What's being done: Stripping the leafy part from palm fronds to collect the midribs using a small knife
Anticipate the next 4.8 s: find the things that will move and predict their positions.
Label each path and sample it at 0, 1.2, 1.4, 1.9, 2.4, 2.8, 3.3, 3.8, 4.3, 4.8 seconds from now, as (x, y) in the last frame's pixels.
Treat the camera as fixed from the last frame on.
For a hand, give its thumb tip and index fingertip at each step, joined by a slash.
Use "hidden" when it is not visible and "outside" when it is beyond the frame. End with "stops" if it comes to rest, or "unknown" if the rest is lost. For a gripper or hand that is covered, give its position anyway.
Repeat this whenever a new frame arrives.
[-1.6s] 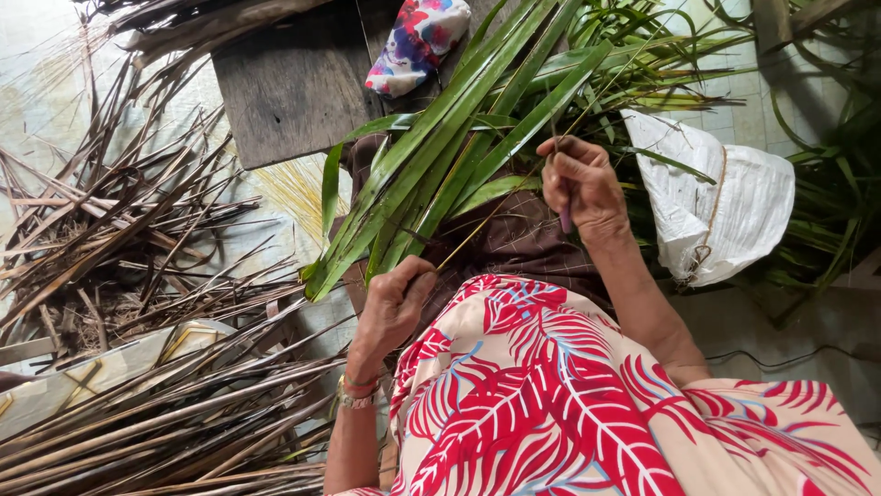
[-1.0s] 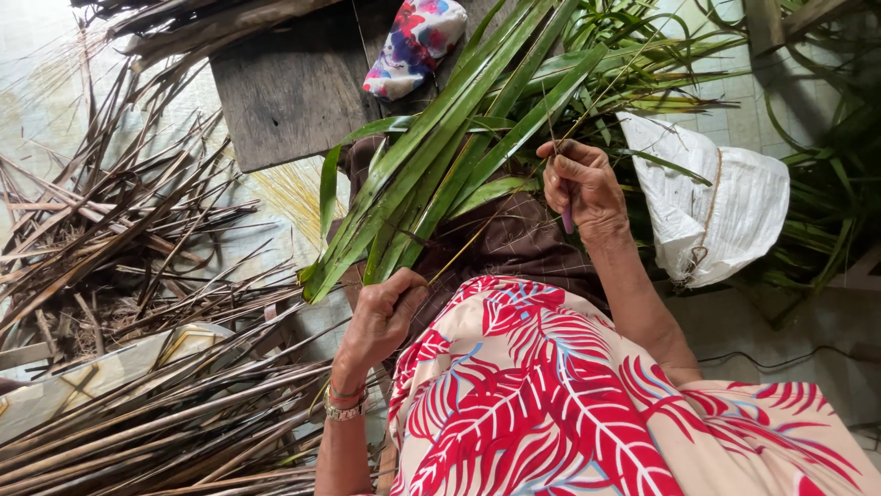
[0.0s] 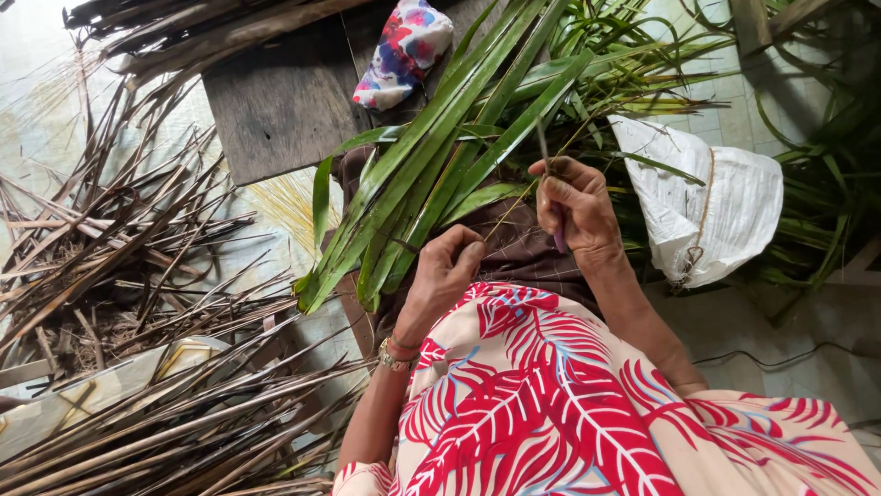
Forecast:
small knife with purple handle: (552, 193) (549, 189) (500, 232) (568, 184) (595, 169) (621, 165) (492, 232) (481, 233) (529, 197) (506, 204)
thin palm midrib: (520, 201) (505, 215) (509, 208) (516, 220) (517, 218) (459, 223) (479, 230) (473, 236) (484, 226) (482, 222)
left hand: (479, 248)/(487, 252) (471, 262)/(475, 261) (486, 249)/(486, 246) (462, 289)/(469, 288) (435, 308)/(437, 311) (407, 292)/(411, 290) (472, 242)/(474, 238) (470, 245)/(471, 244) (448, 276)/(449, 276) (464, 254)/(469, 250)
right hand: (545, 183)/(535, 172) (543, 184)/(535, 172) (500, 236)/(495, 223) (567, 162)/(556, 155) (603, 137)/(589, 131) (629, 125)/(622, 111) (492, 232)/(483, 215) (477, 236)/(471, 223) (523, 183)/(513, 174) (502, 201)/(496, 189)

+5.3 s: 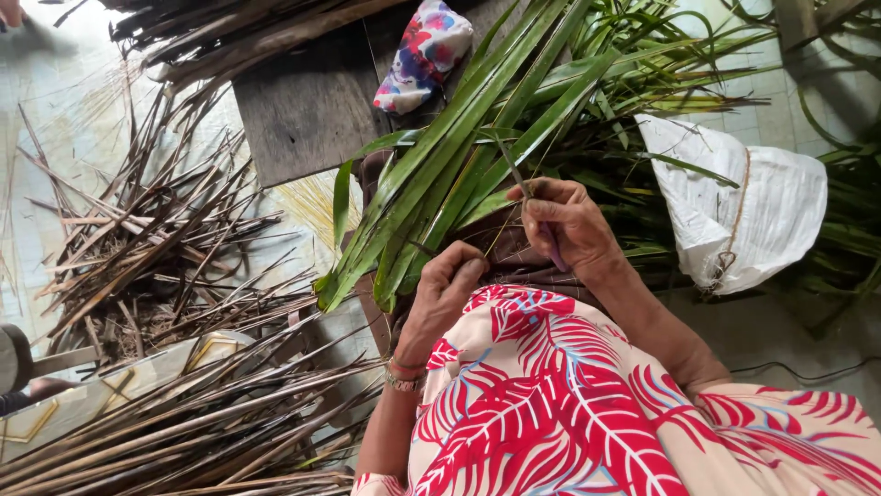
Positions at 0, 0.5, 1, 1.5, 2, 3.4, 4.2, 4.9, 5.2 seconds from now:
small knife with purple handle: (533, 204) (553, 194) (585, 176) (601, 167) (518, 219) (514, 234) (510, 208) (495, 217) (505, 215)
thin palm midrib: (505, 226) (505, 229) (513, 225) (503, 255) (484, 231) (339, 216) (473, 211) (469, 213) (492, 204)
left hand: (479, 265)/(489, 270) (462, 286)/(471, 296) (453, 304)/(459, 309) (450, 311)/(456, 316) (468, 254)/(475, 258) (263, 236)/(267, 227) (431, 224)/(433, 217) (451, 232)/(452, 223) (483, 246)/(488, 235)
right hand: (530, 209)/(519, 194) (549, 187)/(535, 175) (578, 159)/(564, 148) (601, 131)/(590, 122) (515, 214)/(506, 200) (512, 232)/(499, 215) (504, 199)/(491, 191) (489, 211)/(486, 205) (495, 212)/(494, 207)

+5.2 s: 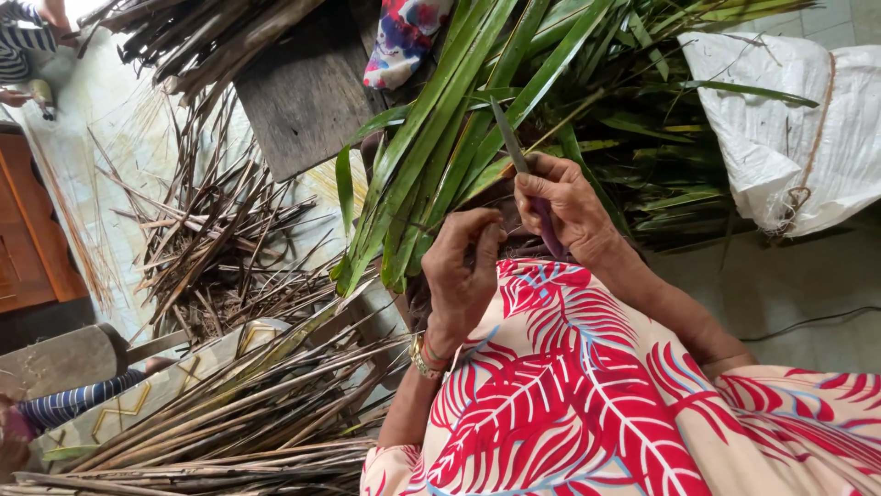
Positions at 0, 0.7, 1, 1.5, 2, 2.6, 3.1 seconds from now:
small knife with purple handle: (529, 179) (517, 197) (516, 200) (524, 196) (598, 132) (567, 173) (564, 180)
thin palm midrib: (507, 172) (497, 185) (506, 193) (510, 202) (531, 193) (536, 192) (535, 200)
left hand: (494, 225)/(497, 212) (476, 195)/(477, 197) (491, 208)/(495, 207) (494, 224)/(500, 224) (471, 258)/(480, 265) (524, 215)/(529, 213) (520, 228)/(526, 231)
right hand: (517, 177)/(516, 172) (505, 196)/(506, 188) (507, 199)/(502, 183) (525, 193)/(519, 187) (594, 120)/(580, 122) (558, 168)/(555, 168) (560, 182)/(555, 172)

